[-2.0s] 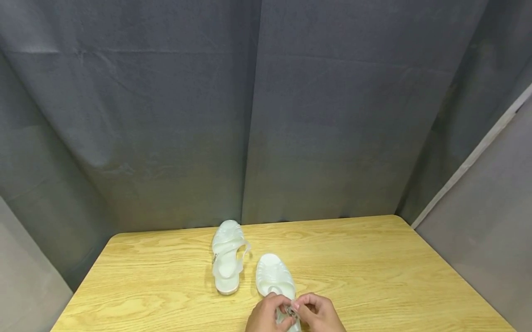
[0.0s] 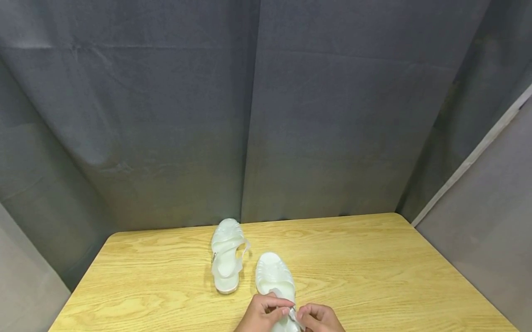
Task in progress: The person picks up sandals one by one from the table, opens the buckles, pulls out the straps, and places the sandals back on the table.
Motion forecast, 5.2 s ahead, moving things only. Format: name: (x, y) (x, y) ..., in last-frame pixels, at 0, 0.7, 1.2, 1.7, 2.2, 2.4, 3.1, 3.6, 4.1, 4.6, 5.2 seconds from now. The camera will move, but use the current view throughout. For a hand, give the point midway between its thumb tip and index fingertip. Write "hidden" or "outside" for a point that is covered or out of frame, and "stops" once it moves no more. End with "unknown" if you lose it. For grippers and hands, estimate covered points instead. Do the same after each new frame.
right hand: (302, 313) (300, 309) (303, 316) (300, 309) (302, 310) (302, 308) (299, 303) (301, 304) (298, 293) (288, 288) (289, 284)

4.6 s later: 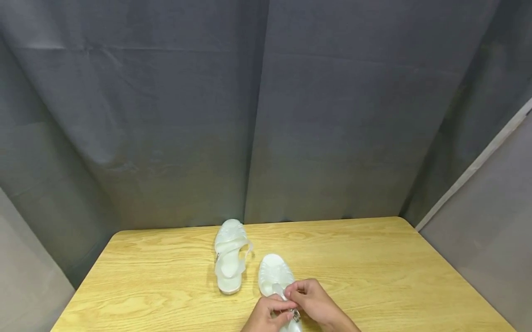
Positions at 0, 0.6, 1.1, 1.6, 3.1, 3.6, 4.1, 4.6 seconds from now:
white jelly sandal: (280, 294) (280, 295) (282, 296) (281, 296) (274, 270) (270, 256) (268, 252) (267, 253)
left hand: (302, 306) (302, 304) (287, 300) (282, 313) (274, 280) (272, 266) stops
right hand: (291, 290) (292, 285) (306, 299) (304, 316) (291, 275) (287, 263) (283, 258) (281, 260)

